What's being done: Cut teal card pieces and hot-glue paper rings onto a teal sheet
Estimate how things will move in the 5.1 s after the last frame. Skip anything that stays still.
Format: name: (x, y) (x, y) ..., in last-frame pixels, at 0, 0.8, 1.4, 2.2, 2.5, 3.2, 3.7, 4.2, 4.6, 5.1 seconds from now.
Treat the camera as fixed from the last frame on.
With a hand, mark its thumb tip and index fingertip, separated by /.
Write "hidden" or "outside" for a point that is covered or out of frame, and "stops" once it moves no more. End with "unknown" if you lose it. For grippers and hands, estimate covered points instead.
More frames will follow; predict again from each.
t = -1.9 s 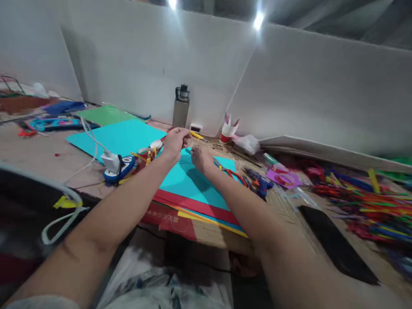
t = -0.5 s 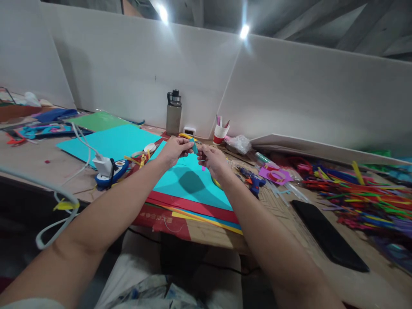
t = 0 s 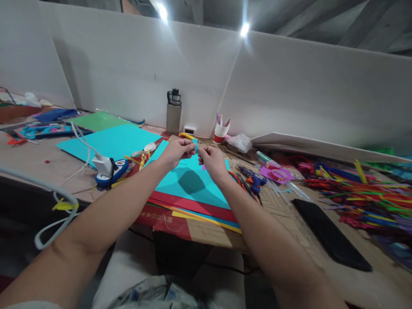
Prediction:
small teal card piece: (196, 147) (195, 145) (199, 143) (195, 143) (197, 144) (192, 142) (195, 142) (191, 138) stops
scissors with yellow and red handles: (216, 181) (216, 181) (216, 181) (216, 181) (216, 181) (216, 181) (216, 171) (213, 160) (209, 167) (208, 167)
left hand: (199, 144)/(194, 148) (194, 144)/(192, 144) (200, 146)/(197, 147) (195, 143)/(193, 145) (199, 145)/(194, 148) (190, 142)/(189, 142) (197, 142)/(193, 145) (192, 139)/(190, 141) stops
right hand: (198, 148)/(199, 154) (196, 149)/(197, 145) (198, 147)/(200, 150) (203, 140)/(201, 150) (198, 146)/(200, 152) (215, 149)/(214, 155) (224, 176)/(223, 171) (209, 166)/(208, 152) (201, 167)/(202, 167) (200, 165)/(202, 169)

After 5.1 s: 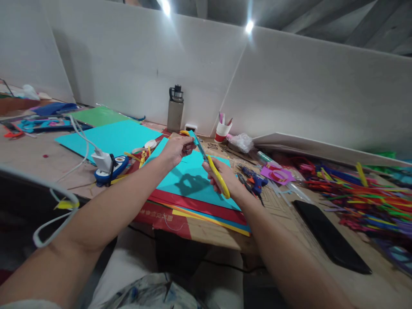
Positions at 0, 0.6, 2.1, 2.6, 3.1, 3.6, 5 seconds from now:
small teal card piece: (193, 137) (194, 138) (195, 139) (205, 150) (212, 159) (207, 170) (194, 135)
scissors with yellow and red handles: (210, 166) (211, 166) (210, 167) (229, 155) (225, 152) (222, 158) (210, 164)
left hand: (194, 139)/(192, 139) (194, 138)/(192, 139) (196, 141)/(194, 141) (202, 154)/(201, 157) (208, 162)/(209, 163) (210, 168)/(207, 168) (194, 134)/(192, 135)
right hand: (201, 164)/(204, 167) (202, 162)/(204, 168) (202, 165)/(202, 169) (213, 153)/(221, 149) (213, 155)/(217, 147) (212, 166)/(209, 154) (198, 161)/(201, 163)

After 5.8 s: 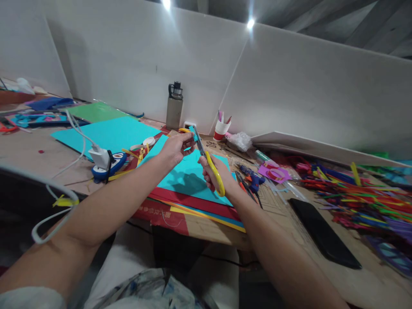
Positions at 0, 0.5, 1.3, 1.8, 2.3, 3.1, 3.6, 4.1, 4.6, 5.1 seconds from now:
small teal card piece: (193, 134) (194, 134) (196, 135) (196, 136) (204, 143) (208, 149) (203, 142) (193, 132) stops
scissors with yellow and red handles: (209, 162) (209, 162) (209, 163) (208, 163) (226, 151) (224, 152) (223, 152) (213, 161) stops
left hand: (193, 134)/(192, 134) (194, 133)/(191, 135) (196, 136)/(194, 137) (197, 137)/(194, 138) (205, 143)/(203, 144) (210, 151)/(207, 155) (205, 144)/(200, 147) (191, 133)/(191, 133) stops
right hand: (199, 156)/(200, 164) (199, 157)/(201, 165) (197, 159)/(200, 164) (196, 160)/(200, 165) (210, 151)/(218, 145) (210, 155)/(216, 146) (209, 158)/(215, 146) (203, 157)/(206, 165) stops

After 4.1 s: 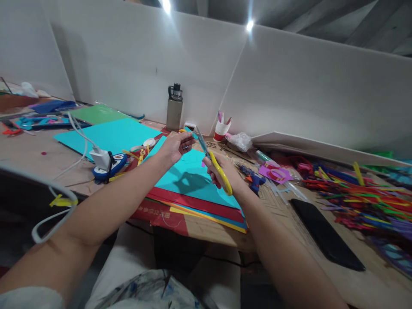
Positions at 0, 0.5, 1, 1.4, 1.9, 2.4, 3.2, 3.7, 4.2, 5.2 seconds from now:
small teal card piece: (192, 133) (192, 134) (192, 134) (192, 134) (193, 135) (209, 146) (212, 158) (207, 150) (203, 142) (197, 137)
scissors with yellow and red handles: (212, 161) (211, 161) (211, 161) (210, 161) (211, 162) (223, 155) (224, 155) (229, 149) (219, 156) (213, 162)
left hand: (191, 134)/(190, 134) (191, 135)/(191, 135) (192, 135)/(191, 135) (192, 135)/(190, 135) (195, 134)/(192, 135) (213, 149)/(208, 148) (211, 155)/(212, 154) (215, 149)/(209, 155) (202, 136)/(200, 139) (194, 133)/(194, 134)
right hand: (202, 158)/(205, 165) (201, 158)/(204, 166) (201, 157)/(203, 166) (201, 158)/(201, 165) (201, 155)/(203, 162) (215, 151)/(211, 148) (211, 156)/(213, 152) (213, 152)/(220, 144) (209, 155)/(211, 153) (203, 159)/(205, 165)

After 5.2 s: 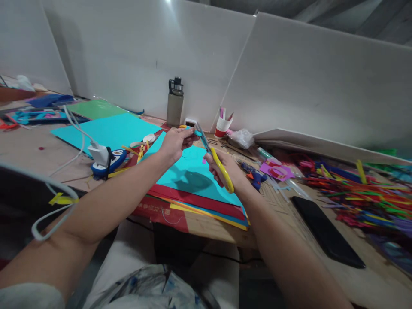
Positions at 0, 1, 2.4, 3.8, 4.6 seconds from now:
small teal card piece: (198, 133) (199, 134) (197, 141) (195, 142) (198, 134)
scissors with yellow and red handles: (214, 158) (215, 157) (221, 153) (219, 158) (217, 171)
left hand: (195, 128)/(195, 130) (198, 130)/(196, 133) (201, 140)/(200, 142) (198, 141)/(200, 141) (200, 132)/(195, 134)
right hand: (204, 155)/(206, 162) (205, 152)/(208, 159) (213, 152)/(213, 156) (209, 156)/(209, 164) (217, 170)/(221, 167)

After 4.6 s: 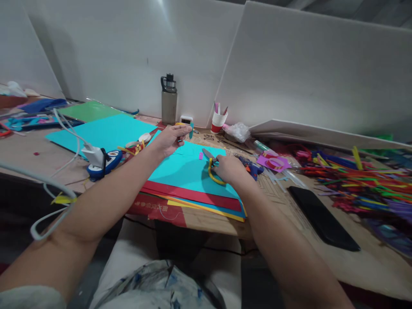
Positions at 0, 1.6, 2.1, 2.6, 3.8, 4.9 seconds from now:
small teal card piece: (191, 130) hidden hidden hidden hidden (190, 146)
left hand: (193, 129)/(189, 131) (149, 102)/(147, 107) (118, 90)/(118, 97) (128, 92)/(127, 101) (173, 155)/(175, 154) (195, 137)/(193, 148)
right hand: (214, 166)/(218, 162) (164, 154)/(157, 158) unknown

